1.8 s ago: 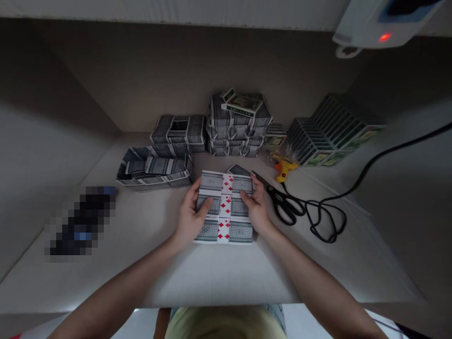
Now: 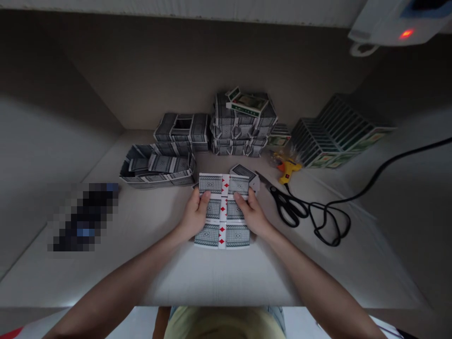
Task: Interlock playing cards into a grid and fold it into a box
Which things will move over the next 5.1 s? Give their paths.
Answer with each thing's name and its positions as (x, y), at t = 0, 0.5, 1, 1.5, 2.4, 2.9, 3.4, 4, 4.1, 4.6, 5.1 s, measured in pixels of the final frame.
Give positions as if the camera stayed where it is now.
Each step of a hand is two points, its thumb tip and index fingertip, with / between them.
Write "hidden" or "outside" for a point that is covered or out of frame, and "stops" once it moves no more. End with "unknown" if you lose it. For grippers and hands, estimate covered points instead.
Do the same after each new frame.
interlocked playing card grid: (223, 209) (224, 210) (225, 212) (221, 203) (223, 198) (213, 197) (220, 223) (219, 222) (216, 213) (226, 195) (226, 205)
left hand: (209, 193)/(211, 187) (211, 193)/(213, 187) (213, 195)/(216, 190) (207, 191)/(209, 187) (208, 189)/(208, 185) (199, 185)/(195, 177) (211, 197)/(209, 188) (211, 195)/(208, 186) (206, 190)/(199, 182) (205, 194)/(205, 184) (207, 189)/(207, 189)
right hand: (237, 194)/(236, 188) (237, 195)/(236, 187) (235, 197)/(235, 191) (235, 194)/(232, 191) (232, 198)/(233, 187) (230, 210)/(227, 196) (238, 195)/(235, 196) (233, 198)/(233, 193) (230, 205)/(227, 195) (244, 197)/(244, 191) (244, 192)/(243, 189)

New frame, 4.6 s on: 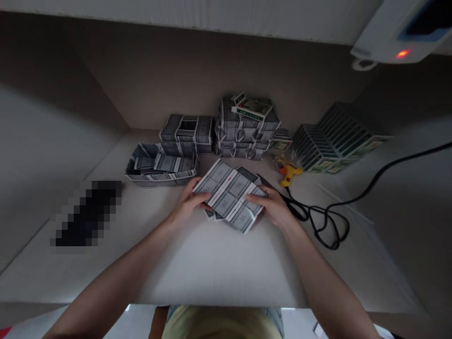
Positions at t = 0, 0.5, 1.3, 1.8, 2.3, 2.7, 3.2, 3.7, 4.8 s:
interlocked playing card grid: (230, 195) (228, 205) (227, 209) (224, 196) (231, 205) (224, 220) (223, 219) (223, 208) (209, 211)
left hand: (209, 193)/(209, 184) (211, 188)/(210, 189) (219, 199)/(209, 191) (206, 185)/(201, 181) (208, 190)/(212, 181) (217, 194)/(217, 192) (216, 194)/(218, 189) (212, 189)/(213, 186) (197, 188)/(207, 188)
right hand: (247, 198)/(247, 192) (247, 193)/(245, 190) (240, 196)/(247, 196) (246, 195)/(243, 186) (255, 186)/(254, 179) (239, 197)/(244, 182) (238, 196)/(240, 185) (234, 205)/(229, 196) (235, 212)/(230, 196)

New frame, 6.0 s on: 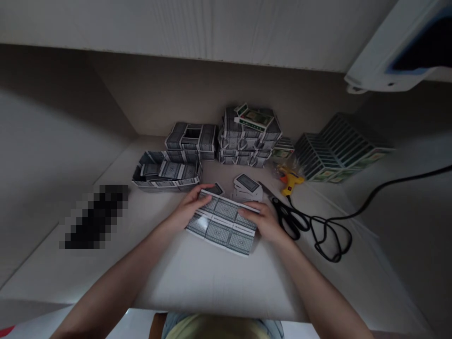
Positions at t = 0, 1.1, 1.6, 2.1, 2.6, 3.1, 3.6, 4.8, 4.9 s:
interlocked playing card grid: (223, 221) (220, 206) (218, 198) (223, 198) (223, 196) (226, 219) (224, 219) (228, 220) (227, 224)
left hand: (208, 194)/(214, 188) (210, 198)/(209, 192) (208, 193)/(207, 185) (220, 207)/(216, 190) (220, 207)/(217, 191) (220, 204)/(221, 196) (219, 205)/(219, 192) (221, 202)/(220, 195) (219, 200)/(220, 197)
right hand: (240, 210)/(238, 209) (231, 215)/(231, 219) (230, 216)/(232, 222) (234, 214)/(231, 211) (233, 215)/(231, 214) (236, 212)/(235, 198) (232, 215)/(226, 207) (237, 208)/(236, 198) (240, 205)/(237, 198)

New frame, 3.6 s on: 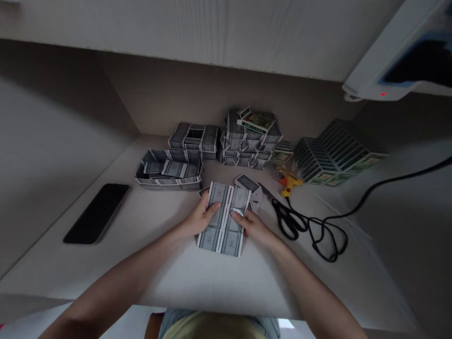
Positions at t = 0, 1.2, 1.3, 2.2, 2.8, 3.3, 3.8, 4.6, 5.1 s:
interlocked playing card grid: (225, 218) (229, 218) (228, 222) (224, 228) (240, 201) (230, 209) (228, 200) (229, 198) (236, 195)
left hand: (220, 203)/(220, 191) (222, 201)/(222, 194) (220, 198)/(221, 196) (218, 199)/(217, 194) (215, 199)/(214, 190) (217, 200)/(213, 191) (214, 203)/(211, 197) (201, 193)/(191, 203) (203, 192)/(208, 174)
right hand: (233, 213)/(227, 206) (238, 206)/(237, 197) (240, 204)/(237, 198) (240, 205)/(234, 207) (261, 193)/(257, 190) (239, 210)/(242, 200) (248, 206)/(249, 202) (265, 194)/(258, 185) (258, 197)/(263, 190)

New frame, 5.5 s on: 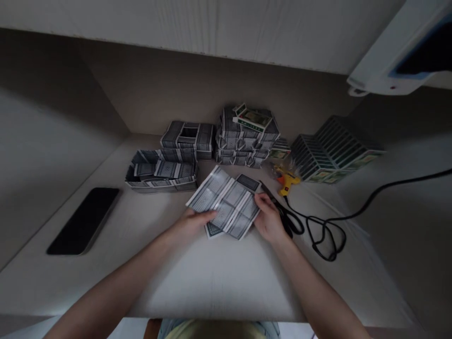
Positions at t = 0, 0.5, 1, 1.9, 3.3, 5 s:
interlocked playing card grid: (225, 202) (199, 206) (210, 216) (209, 225) (220, 224) hidden
single red diamonds playing card: (218, 227) (224, 220) (235, 215) (245, 206) hidden (222, 229)
left hand: (216, 212)/(219, 197) (198, 190)/(198, 186) (209, 201)/(211, 194) (195, 221)/(196, 230) (216, 206)/(215, 197) unknown
right hand: (259, 195)/(258, 199) (224, 231)/(221, 212) (233, 222)/(229, 207) (252, 200)/(249, 201) unknown

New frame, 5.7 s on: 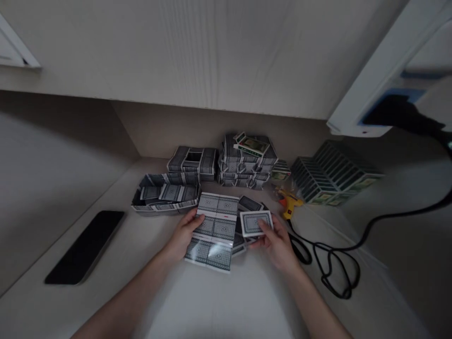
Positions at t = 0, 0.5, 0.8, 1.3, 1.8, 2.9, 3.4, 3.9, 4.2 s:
interlocked playing card grid: (214, 231) (218, 235) (215, 234) (214, 234) (214, 233) (210, 250) (210, 252) stops
single red diamonds playing card: (256, 223) (258, 217) (258, 225) (254, 216) (255, 217) (247, 232) stops
left hand: (206, 216)/(209, 210) (211, 219)/(213, 211) (208, 218)/(211, 210) (209, 218)/(213, 211) (209, 217)/(212, 211) (217, 230)/(215, 221) (218, 231)/(215, 220) (220, 231)/(216, 223) (219, 233)/(216, 227)
right hand: (260, 223)/(259, 219) (260, 222)/(262, 218) (260, 234)/(260, 226) (266, 228)/(257, 213) (257, 222)/(259, 208) (249, 230)/(247, 224) stops

